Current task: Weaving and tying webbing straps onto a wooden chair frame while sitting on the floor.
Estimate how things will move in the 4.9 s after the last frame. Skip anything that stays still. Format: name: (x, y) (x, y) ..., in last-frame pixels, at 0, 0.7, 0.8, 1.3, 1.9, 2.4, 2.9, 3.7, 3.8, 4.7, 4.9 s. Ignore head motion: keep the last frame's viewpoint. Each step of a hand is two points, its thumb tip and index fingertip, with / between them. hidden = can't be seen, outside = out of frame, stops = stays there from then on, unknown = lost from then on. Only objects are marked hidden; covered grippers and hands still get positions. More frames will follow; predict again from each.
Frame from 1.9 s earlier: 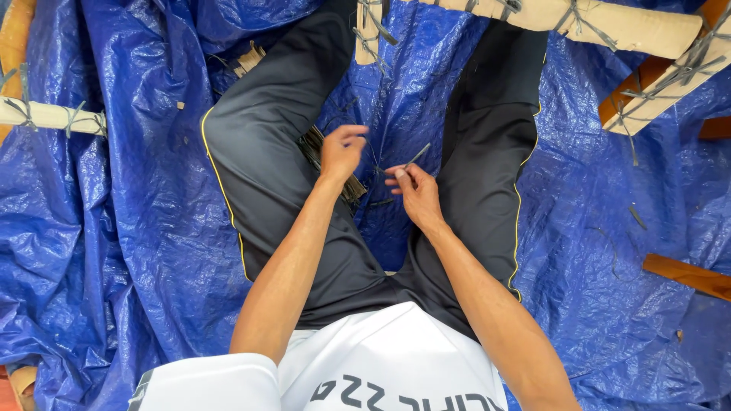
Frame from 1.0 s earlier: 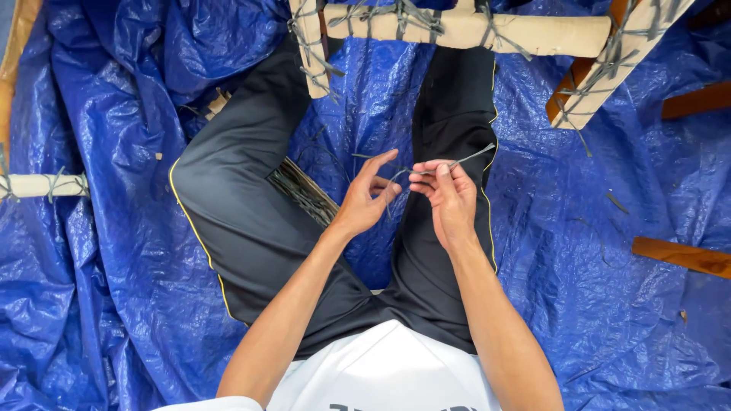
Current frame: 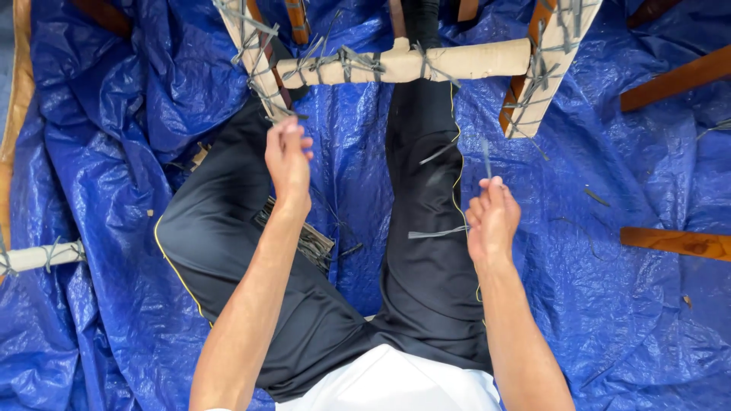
gray tying strap: (471, 224) (433, 132) (431, 129) (435, 105) (454, 81) (439, 63) (442, 72) (444, 70) (445, 71) (440, 71) (446, 71)
left hand: (291, 129)/(300, 126) (447, 83)/(444, 49) (444, 81)/(441, 45) (451, 49)/(440, 56) (454, 73)/(442, 67) (447, 95)/(442, 82) (448, 55)/(436, 64) (459, 22)/(451, 24) (464, 35)/(458, 33) (449, 8)/(448, 5) (461, 41)/(463, 33)
right hand: (491, 179)/(478, 187) (451, 93)/(447, 92) (454, 83)/(446, 94) (453, 79)/(445, 90) (471, 88)/(460, 99) (443, 7)/(442, 20) (436, 113)/(451, 89) (436, 99)/(428, 112) (439, 109)/(432, 119) (437, 151)/(435, 153) (450, 146)/(448, 150)

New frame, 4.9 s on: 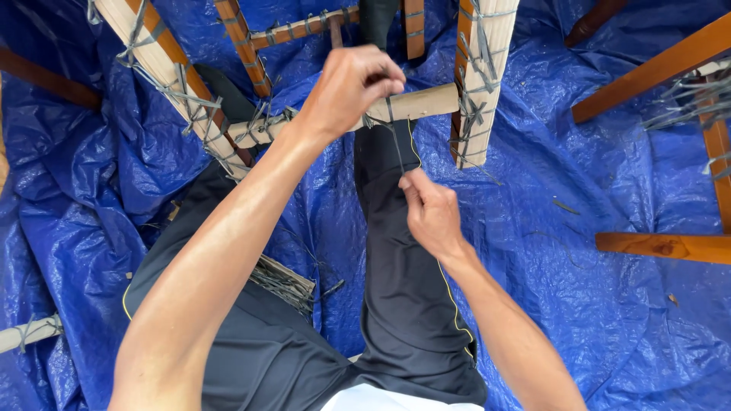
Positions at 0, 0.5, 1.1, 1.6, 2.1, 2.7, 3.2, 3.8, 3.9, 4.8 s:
gray tying strap: (391, 111) (393, 104) (391, 99) (388, 96) (396, 102) (396, 99) (394, 104) (395, 94) (396, 96) (390, 101)
left hand: (399, 83)/(400, 76) (398, 97)/(395, 88) (386, 84)/(380, 79) (380, 32)/(389, 22) (391, 82)/(383, 91) (399, 75)/(392, 88) (384, 75)/(373, 78) (396, 73)/(386, 71) (394, 78)/(389, 71) (387, 99)/(391, 77)
right hand: (406, 179)/(406, 181) (409, 85)/(407, 79) (393, 86)/(392, 86) (396, 86)/(392, 93) (407, 99)/(404, 93) (399, 97)/(404, 94) (409, 91)/(412, 98) (394, 93)/(395, 92) (402, 89)/(396, 93) (393, 100)/(398, 96)

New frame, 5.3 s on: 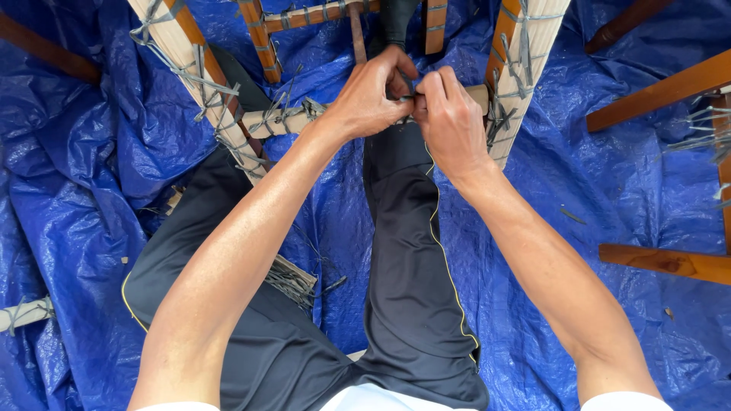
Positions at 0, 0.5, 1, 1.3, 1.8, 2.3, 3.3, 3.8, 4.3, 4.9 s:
gray tying strap: (412, 100) (418, 106) (400, 142) stops
gray tying strap: hidden hidden hidden hidden hidden hidden hidden hidden (266, 271) (328, 262)
left hand: (418, 102)/(410, 76) (413, 98)/(416, 91) (395, 92)/(401, 74) (270, 184)/(273, 184) (273, 244)/(259, 248) (297, 248)/(254, 273) (276, 254)/(272, 263) (279, 263)/(280, 268) (268, 265)/(274, 264) (330, 276)/(332, 274)
right hand: (421, 101)/(423, 90) (429, 102)/(429, 100) (415, 165)/(431, 156) (323, 291)/(325, 282) (333, 277)/(334, 272) (329, 275)/(330, 271) (329, 273)/(331, 269) (331, 289)/(332, 284) (328, 288)/(329, 284) (329, 258)/(323, 265)

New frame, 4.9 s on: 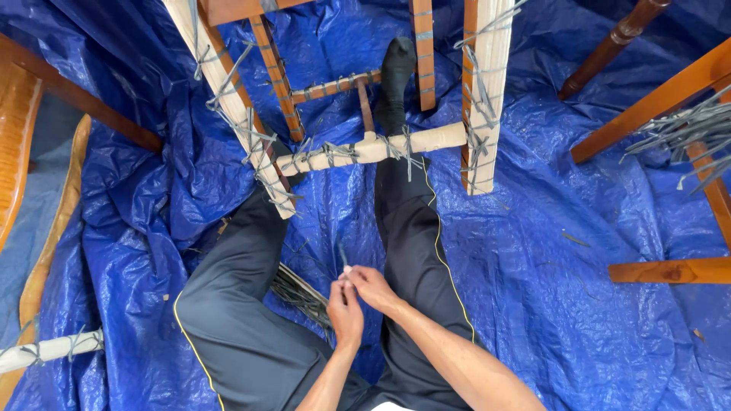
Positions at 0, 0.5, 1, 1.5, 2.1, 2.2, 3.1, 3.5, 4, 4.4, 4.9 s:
gray tying strap: (346, 272) (354, 275) (364, 278) (386, 305) (398, 300) (406, 330) (412, 329) (397, 353) (421, 294) (403, 215) (393, 169)
left hand: (348, 282)/(349, 282) (354, 296)/(356, 305) (357, 306)/(360, 313) (361, 323)/(362, 329) (333, 309)/(339, 313) (347, 308)/(355, 311) (357, 297)/(369, 298) (372, 306)/(376, 295) (348, 211)/(347, 204) (399, 117)/(397, 98) (397, 126)/(392, 109)
right hand: (347, 268)/(342, 277) (352, 258)/(345, 268) (365, 262)/(360, 264) (411, 273)/(400, 271) (424, 281)/(412, 281) (416, 281)/(406, 283) (411, 285)/(406, 291) (383, 320)/(387, 316) (435, 241)/(425, 243) (407, 167)/(401, 164) (406, 125)/(399, 122)

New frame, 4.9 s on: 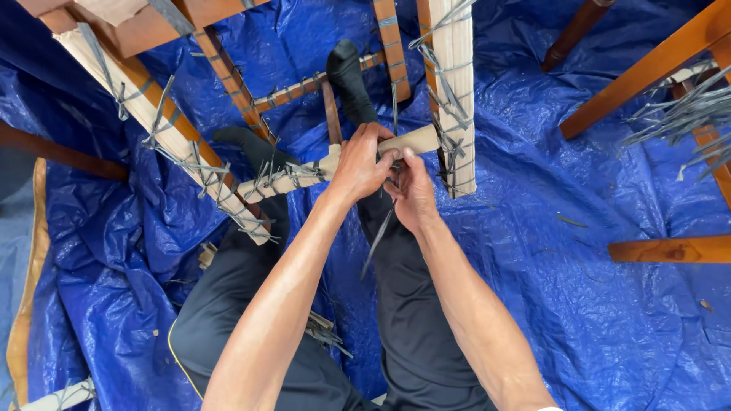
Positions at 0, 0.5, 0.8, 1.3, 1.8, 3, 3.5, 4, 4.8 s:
gray tying strap: (394, 200) (396, 203) (403, 192) (389, 134) (383, 122) (402, 154) (402, 155) (405, 156) (393, 143)
left hand: (392, 153)/(385, 135) (393, 138)/(385, 138) (393, 130)/(390, 130) (391, 141)/(390, 137) (387, 144)/(388, 134) (388, 121)/(395, 124) (378, 95)/(388, 99) (404, 159)/(404, 160) (395, 153)/(388, 147)
right hand: (403, 152)/(394, 148) (393, 157)/(387, 164) (403, 191)/(395, 197) (391, 94)/(384, 104) (384, 106)/(385, 90) (408, 195)/(393, 205) (403, 193)/(393, 205) (414, 150)/(414, 160) (397, 133)/(398, 132)

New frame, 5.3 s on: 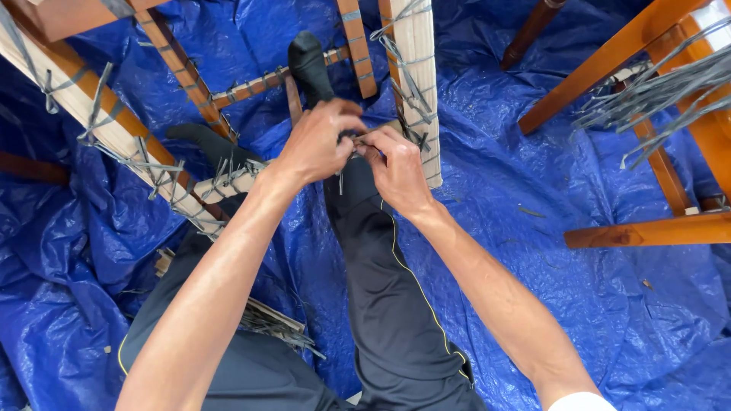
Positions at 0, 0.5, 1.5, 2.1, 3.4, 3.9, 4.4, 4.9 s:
gray tying strap: (358, 142) (369, 145) (360, 150) (362, 149) (368, 153) (365, 153) (361, 152) (357, 143)
left hand: (347, 131)/(361, 124) (371, 126)/(362, 147) (367, 177)/(369, 178) (363, 179)/(365, 182) (342, 230)/(344, 225) (370, 177)/(376, 181) (359, 171)/(363, 173) (352, 121)/(347, 126)
right hand: (365, 147)/(360, 140) (374, 147)/(375, 139) (358, 133)/(371, 137) (359, 125)/(366, 125) (388, 147)/(388, 140) (362, 132)/(371, 133) (362, 136)/(366, 139) (360, 154)/(360, 143)

